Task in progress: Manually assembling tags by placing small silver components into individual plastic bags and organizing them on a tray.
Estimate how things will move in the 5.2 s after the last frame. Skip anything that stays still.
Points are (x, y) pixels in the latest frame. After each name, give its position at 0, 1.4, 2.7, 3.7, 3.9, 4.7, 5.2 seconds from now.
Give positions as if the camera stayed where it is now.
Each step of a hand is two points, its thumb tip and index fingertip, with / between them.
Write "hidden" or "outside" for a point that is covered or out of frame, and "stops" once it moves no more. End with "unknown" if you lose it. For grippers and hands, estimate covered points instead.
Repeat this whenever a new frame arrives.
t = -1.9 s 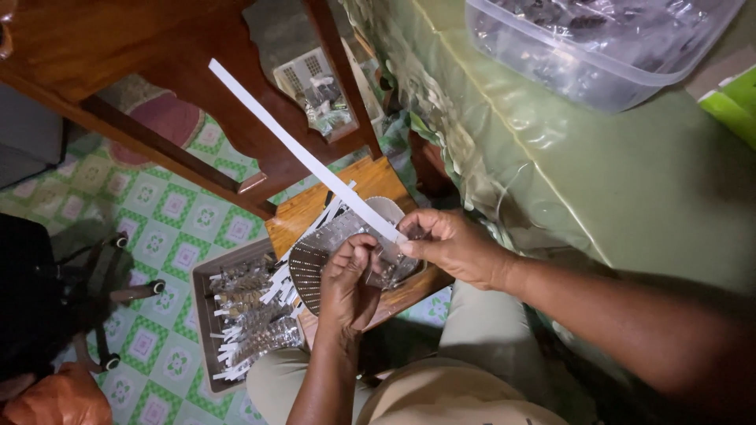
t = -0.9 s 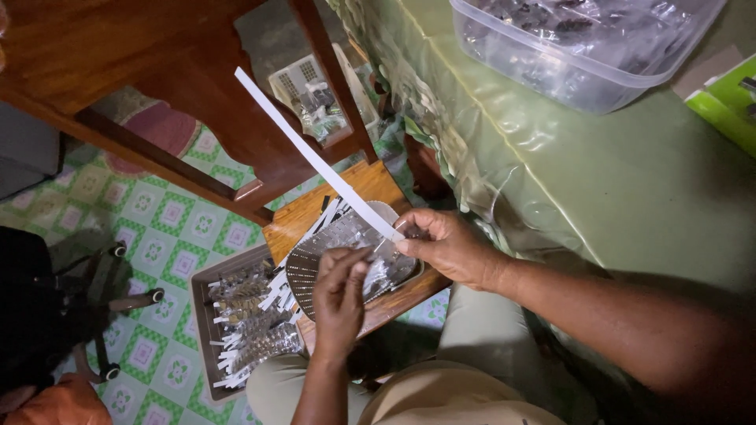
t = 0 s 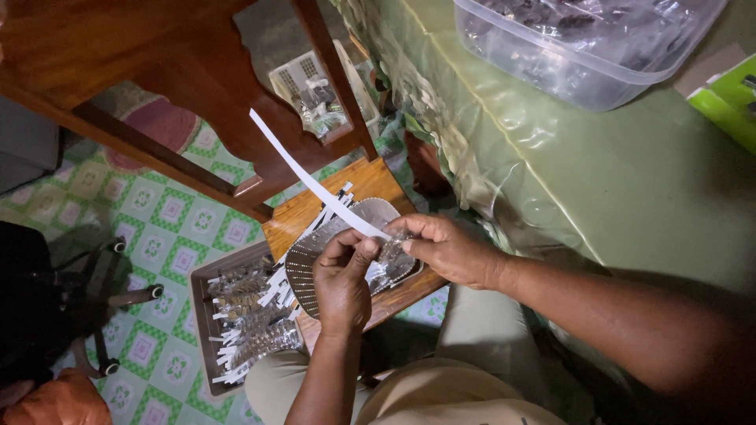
long white paper strip: (310, 182) (276, 179) (290, 179) (316, 170) (315, 175) (314, 176) (305, 183)
left hand: (377, 238)/(371, 234) (388, 241)/(379, 248) (391, 241)/(382, 246) (241, 283)/(244, 285) (302, 309)/(297, 310) (310, 318)/(302, 314) (274, 285)/(291, 260)
right hand: (401, 245)/(382, 230) (396, 242)/(396, 236) (403, 242)/(399, 235) (404, 234)/(400, 228) (404, 236)/(400, 230) (402, 236)/(401, 232) (399, 239)/(400, 238)

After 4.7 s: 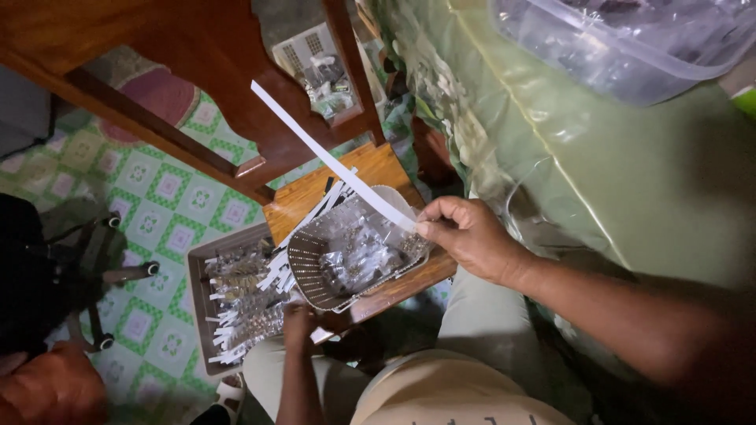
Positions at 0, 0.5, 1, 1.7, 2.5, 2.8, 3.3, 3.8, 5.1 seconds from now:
long white paper strip: (330, 159) (320, 167) (272, 170) (253, 185) (259, 175) (254, 185) (282, 164) (284, 147) (327, 114)
metal stapler: hidden (279, 255) (334, 238) (355, 234) (360, 243) (361, 245) (357, 239) (229, 277) hidden
small clear plastic packet: (413, 244) (411, 245) (404, 254) (407, 259) (410, 260) (413, 262) (406, 258) (414, 244) (424, 231)
left hand: (313, 303)/(305, 299) (285, 274)/(302, 248) (345, 254)/(353, 224) (374, 241)/(371, 224) (385, 249)/(378, 231) (384, 254)/(376, 232) (382, 246)/(372, 239) (244, 272)/(234, 273) (254, 278)/(256, 281)
right hand: (420, 228)/(418, 223) (417, 231)/(417, 230) (411, 240)/(412, 238) (413, 240)/(415, 240) (403, 256)/(404, 227) (404, 258)/(408, 233) (407, 254)/(396, 218) (418, 233)/(419, 224) (430, 222)/(432, 215)

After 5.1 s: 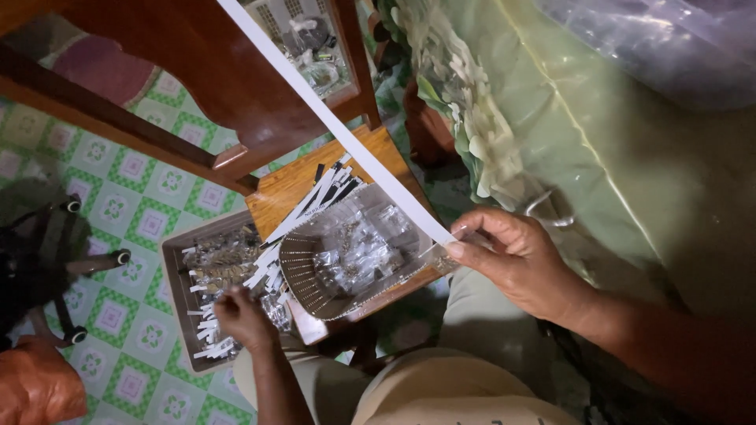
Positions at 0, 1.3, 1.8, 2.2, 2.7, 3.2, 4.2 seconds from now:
long white paper strip: (327, 118) (330, 125) (335, 132) (330, 146) (321, 161) (316, 165) (312, 172)
small clear plastic packet: (445, 260) (448, 260) (442, 260) (439, 263) (439, 271) (439, 272) (441, 277)
small clear plastic packet: hidden hidden (397, 271) (405, 302) (419, 298) (419, 300) (421, 289)
left hand: (239, 289)/(242, 292) (400, 239)/(397, 233) (388, 265)/(388, 262) (395, 291)/(395, 290) (410, 289)/(412, 297) (408, 296)/(408, 295) (405, 284)/(404, 281)
right hand: (453, 250)/(454, 242) (451, 251)/(454, 241) (446, 247)/(448, 233) (440, 247)/(439, 231) (435, 252)/(434, 238) (436, 254)/(432, 242) (438, 257)/(435, 245)

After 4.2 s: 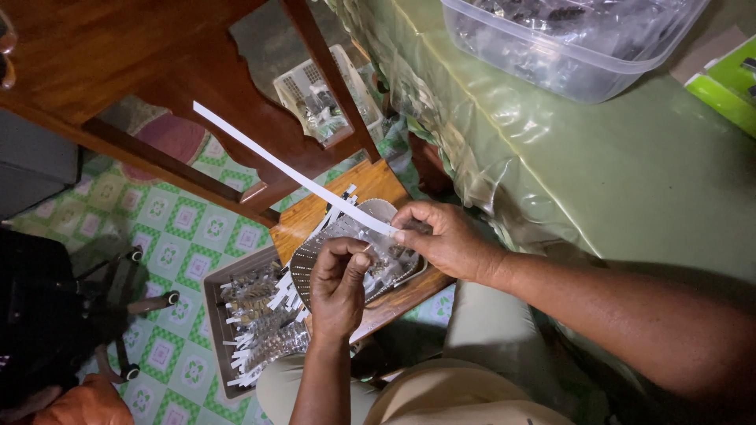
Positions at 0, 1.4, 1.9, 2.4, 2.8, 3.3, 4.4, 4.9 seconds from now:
long white paper strip: (291, 172) (299, 183) (283, 180) (279, 180) (292, 176) (276, 178) (298, 181) (294, 177)
small clear plastic packet: (378, 256) (382, 250) (388, 249) (390, 254) (393, 255) (394, 255) (391, 250) (389, 247)
left hand: (364, 251)/(364, 251) (366, 236)/(367, 234) (372, 233)/(375, 245) (376, 236)/(374, 251) (385, 236)/(382, 251) (386, 236)/(379, 253) (328, 240)/(335, 238) (297, 291)/(296, 292)
right hand: (397, 235)/(393, 225) (396, 242)/(390, 232) (398, 243)/(387, 242) (391, 249)/(390, 247) (393, 246)/(390, 246) (394, 245)/(394, 239) (404, 241)/(401, 234) (404, 241)/(400, 232)

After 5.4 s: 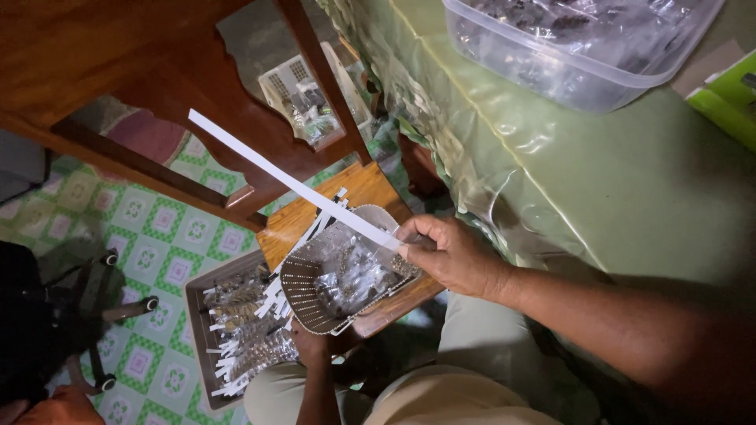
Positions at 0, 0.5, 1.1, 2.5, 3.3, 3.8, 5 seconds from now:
long white paper strip: (292, 183) (294, 180) (273, 199) (248, 227) (250, 221) (247, 234) (236, 248)
metal stapler: hidden hidden (258, 297) (339, 265) (345, 265) (343, 266) (340, 274)
left hand: (319, 316)/(299, 321) (314, 321)/(299, 327) (268, 315)/(261, 291) (376, 274)/(357, 251) (379, 273)/(360, 249) (378, 271)/(367, 280) (375, 278)/(367, 277)
right hand: (401, 251)/(402, 247) (401, 247)/(402, 246) (397, 256)/(397, 252) (397, 264)/(391, 258) (403, 262)/(394, 257) (397, 269)/(393, 257) (388, 277)/(381, 254)

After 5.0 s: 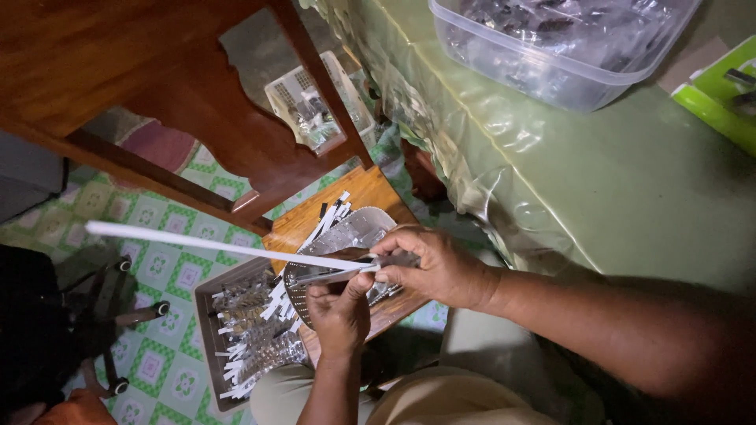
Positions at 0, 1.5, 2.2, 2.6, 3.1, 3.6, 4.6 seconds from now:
long white paper strip: (234, 248) (302, 166) (305, 163) (304, 166) (299, 162) (299, 162) (295, 178)
left hand: (369, 277)/(361, 276) (331, 336)/(325, 343) (303, 326)/(297, 334) (327, 273)/(326, 269) (376, 269)/(373, 274) (378, 265)/(376, 262) (364, 266)/(354, 253)
right hand: (381, 275)/(373, 253) (396, 242)/(395, 229) (401, 241)/(399, 223) (399, 242)/(396, 225) (396, 238)/(394, 220) stops

